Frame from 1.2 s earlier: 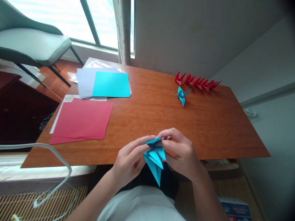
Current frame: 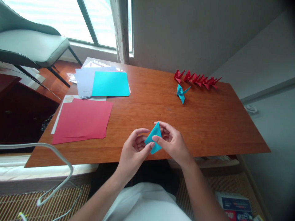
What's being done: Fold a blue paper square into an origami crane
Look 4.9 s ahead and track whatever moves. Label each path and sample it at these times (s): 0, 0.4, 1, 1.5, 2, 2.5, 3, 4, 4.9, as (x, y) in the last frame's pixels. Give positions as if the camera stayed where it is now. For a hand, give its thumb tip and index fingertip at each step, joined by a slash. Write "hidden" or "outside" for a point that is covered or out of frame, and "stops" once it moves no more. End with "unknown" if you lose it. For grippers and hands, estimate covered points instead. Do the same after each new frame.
partly folded blue origami paper: (155, 138) (154, 135) (152, 131) (151, 132) (151, 133) (160, 130) (152, 137) (145, 142) (152, 129)
left hand: (155, 142)/(149, 133) (149, 143)/(148, 133) (151, 143)/(149, 139) (148, 140)/(144, 140) (146, 139)/(143, 143) (150, 136)/(148, 138) (153, 137)/(152, 135) (145, 129)/(143, 134) (152, 133)/(150, 140)
right hand: (153, 137)/(154, 126) (153, 126)/(151, 125) (154, 124)/(155, 123) (156, 126)/(157, 124) (156, 127)/(157, 124) (168, 126)/(174, 121) (153, 134)/(156, 120) (149, 141)/(151, 145) (152, 130)/(151, 133)

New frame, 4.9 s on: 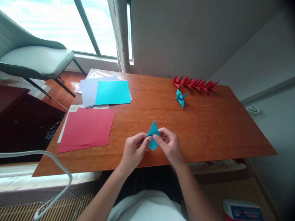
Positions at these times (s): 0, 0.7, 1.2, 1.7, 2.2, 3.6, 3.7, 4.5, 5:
partly folded blue origami paper: (153, 134) (163, 126) (155, 132) (149, 131) (151, 129) (148, 129) (148, 129) (153, 133) (156, 138)
left hand: (153, 138)/(152, 145) (158, 144)/(156, 146) (159, 139)/(156, 141) (150, 134)/(154, 138) (151, 134)/(156, 137) (145, 137)/(156, 133) (145, 137)/(156, 134) (153, 140)/(152, 139) (155, 143)/(153, 144)
right hand: (154, 135)/(153, 138) (166, 114)/(164, 120) (155, 122)/(154, 125) (151, 129)/(150, 126) (157, 131)/(156, 128) (151, 138)/(149, 132) (147, 141)/(149, 132) (155, 137)/(153, 137) (156, 140)/(154, 140)

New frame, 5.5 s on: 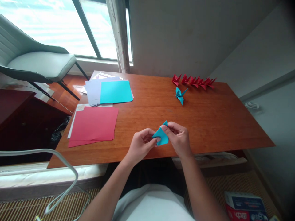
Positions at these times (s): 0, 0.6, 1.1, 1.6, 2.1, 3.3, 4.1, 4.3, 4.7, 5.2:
partly folded blue origami paper: (161, 135) (158, 135) (159, 129) (150, 122) (153, 124) (159, 131) (157, 128) (157, 129) (154, 123) (155, 124)
left hand: (162, 140)/(157, 140) (160, 139)/(161, 142) (160, 137)/(161, 140) (153, 130)/(154, 131) (157, 132)/(160, 136) (160, 133)/(163, 143) (160, 137)/(158, 142) (159, 134)/(161, 139) (159, 130)/(159, 131) (156, 131)/(157, 132)
right hand: (162, 127)/(162, 131) (160, 126)/(158, 126) (163, 119)/(160, 123) (149, 131)/(147, 131) (159, 126)/(154, 133) (160, 116)/(154, 121) (159, 114)/(153, 117) (158, 115)/(152, 118) (161, 119)/(157, 119) (159, 120)/(158, 117)

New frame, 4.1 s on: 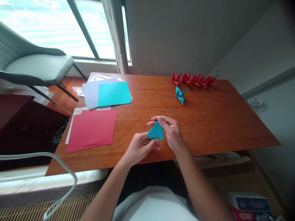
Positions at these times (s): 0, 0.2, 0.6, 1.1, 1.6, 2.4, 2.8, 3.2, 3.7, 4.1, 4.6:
partly folded blue origami paper: (156, 131) (156, 132) (153, 126) (154, 127) (153, 127) (153, 128) (153, 128) (151, 126) (149, 130) stops
left hand: (160, 140)/(158, 146) (159, 138)/(161, 142) (159, 133)/(159, 134) (156, 134)/(157, 135) (156, 134)/(157, 133) (156, 133)/(158, 134) (156, 134)/(158, 134) (154, 133)/(157, 130) (152, 133)/(154, 131) (148, 131)/(151, 127) (150, 130)/(152, 126)
right hand: (159, 117)/(152, 120) (157, 118)/(151, 121) (161, 122)/(157, 122) (159, 122)/(158, 119) (158, 123)/(156, 121) (160, 123)/(156, 117) (158, 124)/(158, 121) (157, 127)/(157, 121) (158, 140)/(153, 143) (160, 141)/(149, 141) (161, 136)/(153, 138)

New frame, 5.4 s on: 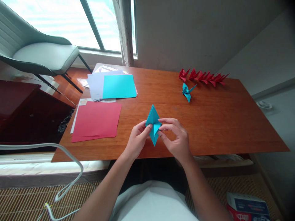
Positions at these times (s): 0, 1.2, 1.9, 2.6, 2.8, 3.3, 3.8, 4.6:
partly folded blue origami paper: (153, 125) (158, 131) (155, 128) (157, 129) (157, 131) (159, 126) (162, 126) (157, 123)
left hand: (155, 125)/(158, 122) (159, 129)/(160, 129) (165, 136)/(156, 136) (152, 125)/(154, 136) (153, 125)/(152, 137) (166, 139)/(162, 132) (153, 125)/(153, 116) (160, 126)/(163, 122)
right hand: (161, 131)/(160, 131) (154, 124)/(160, 128) (151, 122)/(160, 130) (155, 121)/(161, 128) (156, 122)/(161, 129) (158, 118)/(162, 126) (162, 116)/(165, 125) (165, 120)/(163, 115)

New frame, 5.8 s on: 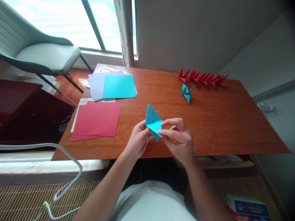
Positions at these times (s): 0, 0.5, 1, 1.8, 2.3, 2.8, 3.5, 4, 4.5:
partly folded blue origami paper: (153, 123) (153, 124) (162, 133) (163, 132) (162, 132) (158, 128) (159, 130) (164, 126) (165, 127)
left hand: (158, 125)/(160, 122) (150, 125)/(159, 123) (166, 134)/(166, 133) (162, 129)/(162, 136) (166, 132)/(163, 136) (157, 127)/(160, 132) (160, 127)/(156, 130) (168, 133)/(163, 134) (167, 134)/(164, 136)
right hand: (163, 133)/(157, 133) (161, 141)/(153, 141) (161, 129)/(162, 120) (160, 123)/(166, 129) (160, 121)/(167, 131) (162, 123)/(160, 129) (162, 129)/(162, 126) (163, 126)/(167, 116) (162, 127)/(161, 130)

